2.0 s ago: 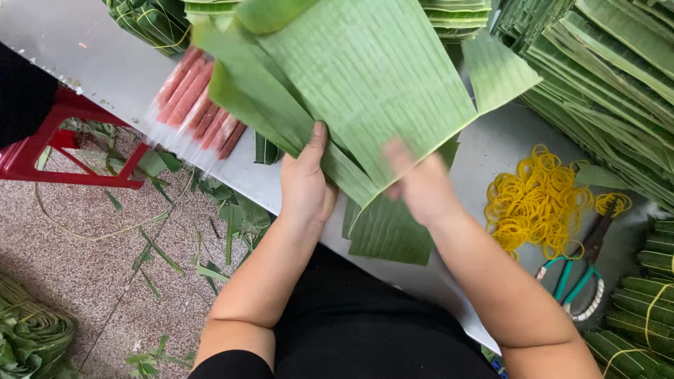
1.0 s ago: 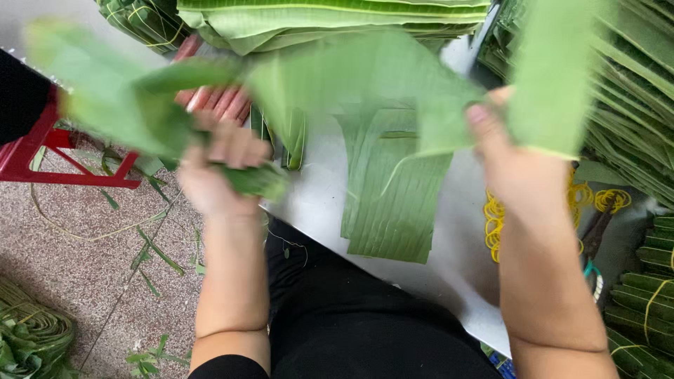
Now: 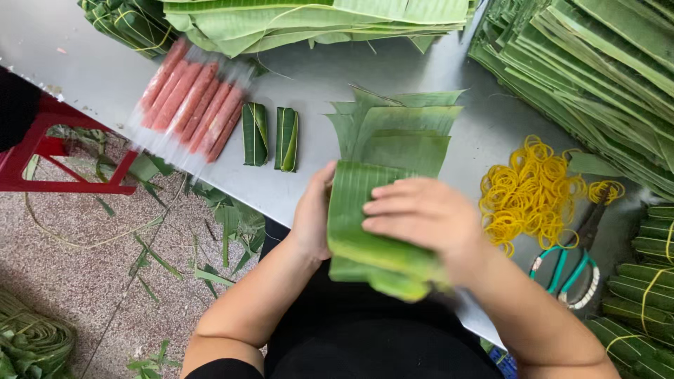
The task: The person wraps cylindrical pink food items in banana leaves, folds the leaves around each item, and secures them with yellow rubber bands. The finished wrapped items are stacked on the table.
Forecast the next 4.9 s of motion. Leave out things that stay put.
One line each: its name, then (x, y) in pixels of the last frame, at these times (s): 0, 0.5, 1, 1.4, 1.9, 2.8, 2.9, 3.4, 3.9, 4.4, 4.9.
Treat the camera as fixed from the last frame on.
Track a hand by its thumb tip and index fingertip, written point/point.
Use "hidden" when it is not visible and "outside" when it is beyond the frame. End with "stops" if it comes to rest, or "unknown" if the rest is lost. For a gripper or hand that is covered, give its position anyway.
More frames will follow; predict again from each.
narrow banana leaf strip: (377, 226) (379, 221) (394, 247) (395, 183) (393, 185) (397, 187) (397, 188) (402, 181) (397, 170) (390, 202) (394, 200)
pink sausage in plastic: hidden hidden hidden hidden (279, 129) (396, 213) (396, 212) hidden hidden hidden hidden
left hand: (340, 171)/(374, 175) (396, 221)/(403, 209) (388, 241)/(386, 233) (230, 116)/(218, 100) (281, 145)/(269, 134) (379, 231)/(383, 212) (379, 241)/(389, 211) (386, 217)/(389, 199) (374, 242)/(386, 226) (367, 262)/(381, 244) (380, 204)/(377, 192)
right hand: (384, 244)/(369, 216) (393, 218)/(400, 177) (404, 231)/(400, 220) (382, 231)/(363, 205) (371, 236)/(369, 195) (407, 226)/(410, 215) (405, 235)/(407, 213) (404, 221)/(405, 203) (405, 199)/(402, 176) (402, 245)/(397, 212) (402, 216)/(405, 197)

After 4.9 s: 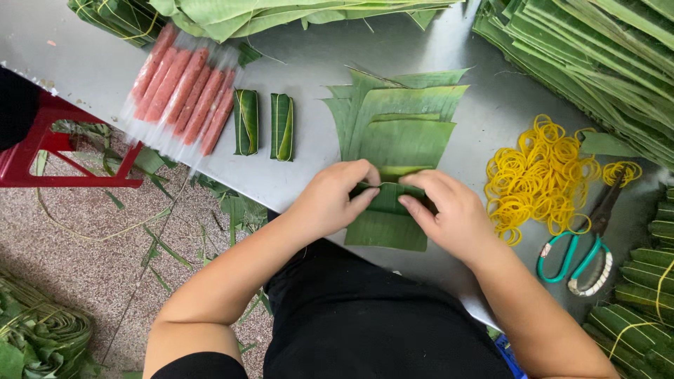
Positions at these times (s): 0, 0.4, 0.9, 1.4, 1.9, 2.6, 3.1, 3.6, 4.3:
narrow banana leaf strip: (392, 189) (396, 186) (400, 177) hidden hidden hidden hidden hidden hidden
green banana leaf wrapper: (398, 181) (398, 173) (401, 161) (400, 154) (390, 128) (373, 189) (384, 204) (375, 234) (372, 221)
left hand: (377, 194)/(374, 182) (378, 222)/(385, 202) (386, 200)/(387, 181) (389, 180)/(390, 160) (387, 149)/(390, 106) (382, 193)/(383, 167) (383, 250)/(388, 156) (394, 245)/(406, 192) (390, 242)/(403, 192)
right hand: (401, 206)/(403, 187) (394, 226)/(398, 199) (399, 206)/(397, 187) (398, 186)/(400, 165) (402, 148)/(401, 116) (386, 225)/(373, 184) (392, 239)/(401, 177) (383, 249)/(382, 211) (392, 232)/(389, 198)

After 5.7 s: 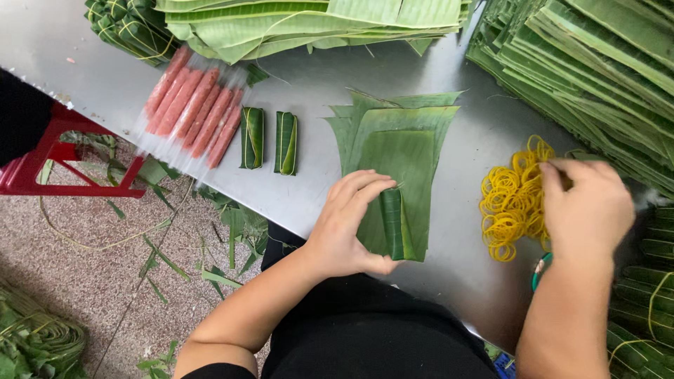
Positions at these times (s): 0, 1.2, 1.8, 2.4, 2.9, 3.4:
wide pale banana leaf piece: (395, 12) (395, 12) (395, 12) (395, 12) (395, 12) (302, 149)
green banana leaf wrapper: (394, 222) (377, 208) (373, 235) (377, 244) (265, 160) hidden
yellow rubber band: (541, 158) (371, 206) (408, 196) (400, 231) (262, 160) hidden
left hand: (398, 261)/(393, 185) (372, 248)/(384, 177) (393, 251)/(359, 203) (377, 295)/(387, 200) (281, 198)/(252, 131) (260, 139)/(286, 125)
right hand: (552, 173)/(556, 170) (386, 257)/(392, 252) (401, 218)/(391, 177) (404, 223)/(384, 214) (387, 68)/(363, 79) (377, 174)/(371, 193)

